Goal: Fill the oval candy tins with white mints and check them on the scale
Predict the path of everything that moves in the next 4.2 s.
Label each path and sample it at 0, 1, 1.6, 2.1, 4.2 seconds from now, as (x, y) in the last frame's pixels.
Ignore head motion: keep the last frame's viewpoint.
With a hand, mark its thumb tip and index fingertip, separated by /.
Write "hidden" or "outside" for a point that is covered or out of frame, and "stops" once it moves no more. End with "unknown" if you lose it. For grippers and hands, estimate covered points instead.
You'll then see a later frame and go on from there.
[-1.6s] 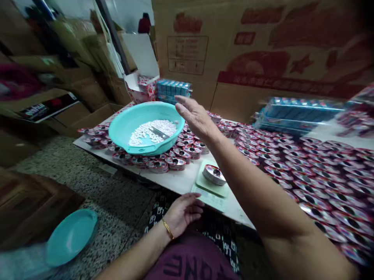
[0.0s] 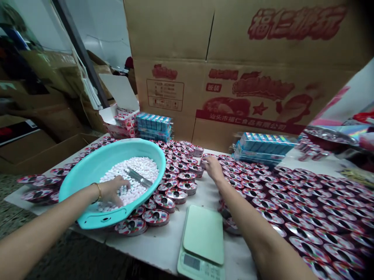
oval pink candy tin: hidden (206, 234) (211, 234) (211, 234) (213, 170)
right hand: (204, 165)/(203, 161) (215, 248)/(209, 237) outside outside (217, 173)/(216, 167)

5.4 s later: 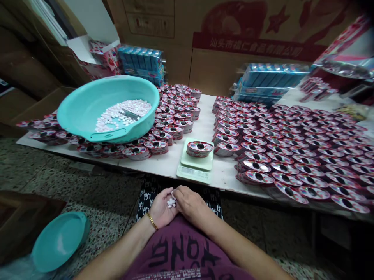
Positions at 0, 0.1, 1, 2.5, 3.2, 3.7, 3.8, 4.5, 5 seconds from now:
oval pink candy tin: (199, 149) (199, 149) (199, 149) (199, 149) (203, 101) (218, 95) (218, 95) hidden hidden
oval pink candy tin: (227, 149) (227, 149) (227, 149) (227, 149) (227, 149) (227, 149) (227, 149) (195, 154) (200, 152)
handful of white mints: (171, 201) (172, 201) (169, 196) (173, 202) (167, 194) (163, 189) (165, 191) (171, 192) (175, 208)
right hand: (178, 201)/(175, 199) (178, 201)/(175, 199) (205, 143)/(201, 141) (181, 199)/(177, 187) (210, 97)/(210, 92) (217, 97)/(216, 98) (224, 120)/(224, 120) (202, 157)/(198, 155) (183, 205)/(180, 204)

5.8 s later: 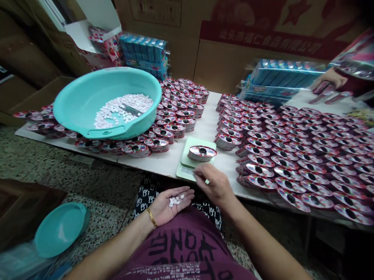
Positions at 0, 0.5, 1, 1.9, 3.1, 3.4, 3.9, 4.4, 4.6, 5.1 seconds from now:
oval pink candy tin: (202, 153) (202, 153) (205, 159) (186, 167) (202, 151) stops
handful of white mints: (176, 201) (173, 196) hidden hidden hidden (167, 207) (166, 208) (169, 202) stops
left hand: (180, 193)/(188, 189) (173, 182)/(179, 184) (173, 178)/(179, 177) (180, 172)/(183, 172) (172, 193)/(174, 195) (174, 190)/(172, 194) (173, 190)/(169, 196) (173, 188)/(177, 191) stops
right hand: (196, 177)/(192, 176) (185, 183)/(180, 176) (215, 148)/(208, 148) (202, 157)/(196, 161) unknown

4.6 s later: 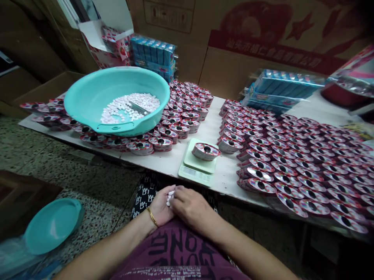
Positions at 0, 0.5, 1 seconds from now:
right hand: (176, 205)/(174, 204) (176, 207)/(172, 206) (216, 153)/(216, 144)

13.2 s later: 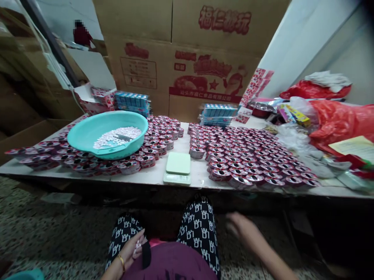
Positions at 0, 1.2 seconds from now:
handful of white mints: (138, 244) (154, 227)
left hand: (145, 229)/(140, 242) (159, 211)/(168, 208)
right hand: (229, 198)/(229, 193) (158, 236)/(153, 224)

